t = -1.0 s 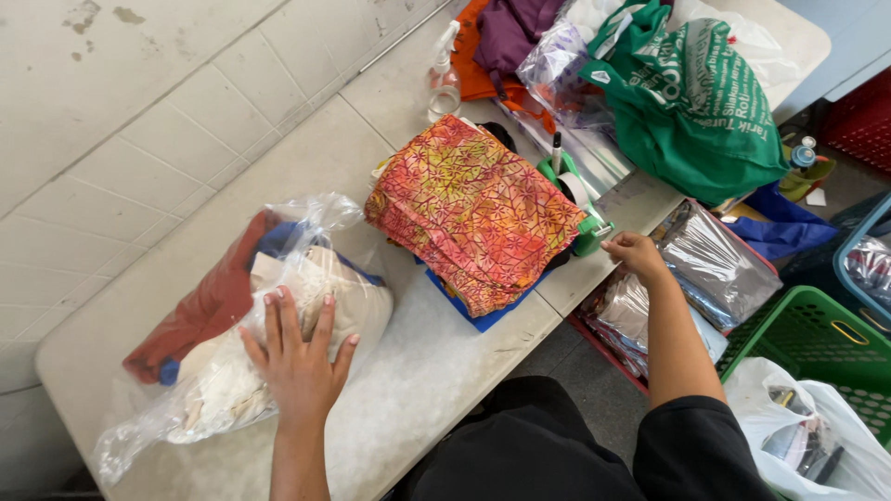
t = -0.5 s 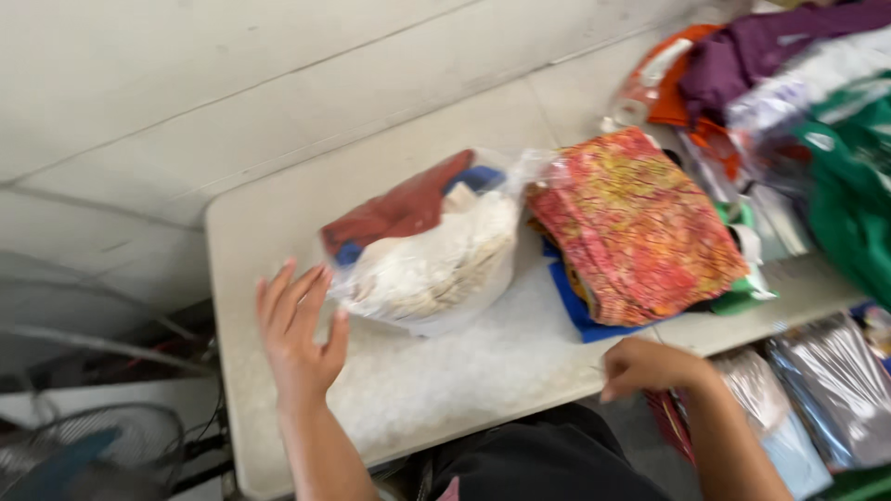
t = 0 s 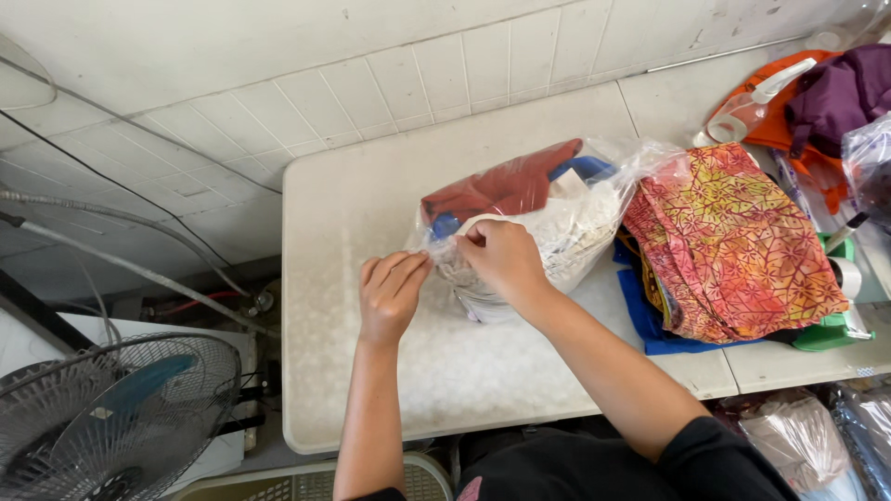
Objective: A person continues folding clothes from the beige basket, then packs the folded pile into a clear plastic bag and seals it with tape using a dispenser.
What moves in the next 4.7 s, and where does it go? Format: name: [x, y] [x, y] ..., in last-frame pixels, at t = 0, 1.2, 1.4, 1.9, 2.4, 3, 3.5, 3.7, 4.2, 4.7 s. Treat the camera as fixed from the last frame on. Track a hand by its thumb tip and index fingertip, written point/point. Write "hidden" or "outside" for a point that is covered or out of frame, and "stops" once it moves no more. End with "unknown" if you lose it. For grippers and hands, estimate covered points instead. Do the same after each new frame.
clear plastic bag of folded clothes: [526, 225] [535, 243] [547, 242] [565, 239] [575, 236] [595, 227] [600, 223] [602, 221] [617, 236] [639, 233]
left hand: [431, 269]/[433, 273] [458, 266]/[438, 252] [496, 329]/[477, 314] [587, 332]/[599, 336] [585, 359]/[575, 337] [634, 307]/[632, 294] [640, 302]/[637, 304] [637, 303]/[632, 305] [608, 305]/[604, 302] [600, 308]/[597, 305]
right hand: [455, 253]/[471, 263] [600, 295]/[590, 280] [626, 257]/[602, 247] [590, 364]/[582, 317] [618, 318]/[613, 313] [651, 300]/[655, 302] [644, 299]/[647, 294] [642, 300]/[644, 305] [883, 296]/outside [869, 313]/outside

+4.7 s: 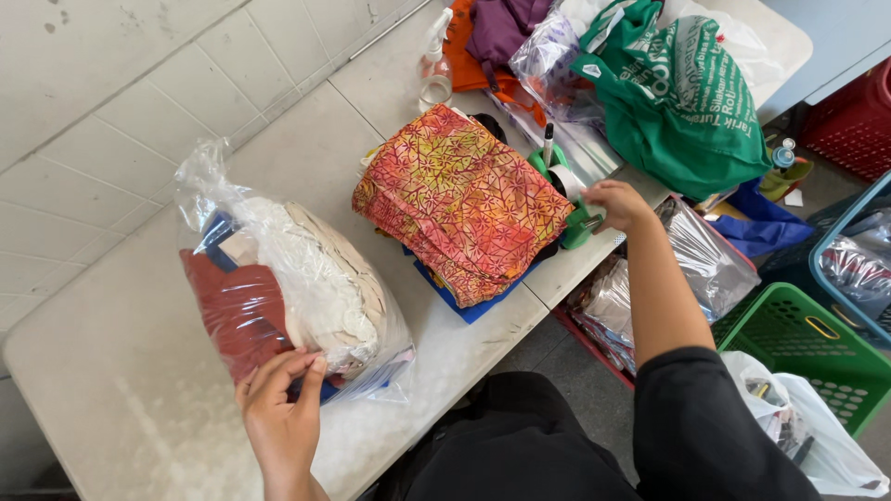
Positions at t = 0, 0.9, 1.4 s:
clear plastic bag of folded clothes: [292, 292] [278, 302] [248, 313]
strip of clear tape: [575, 186] [508, 288] [303, 366]
right hand: [580, 204]/[598, 209] [514, 305]/[515, 287] [315, 371]/[314, 375]

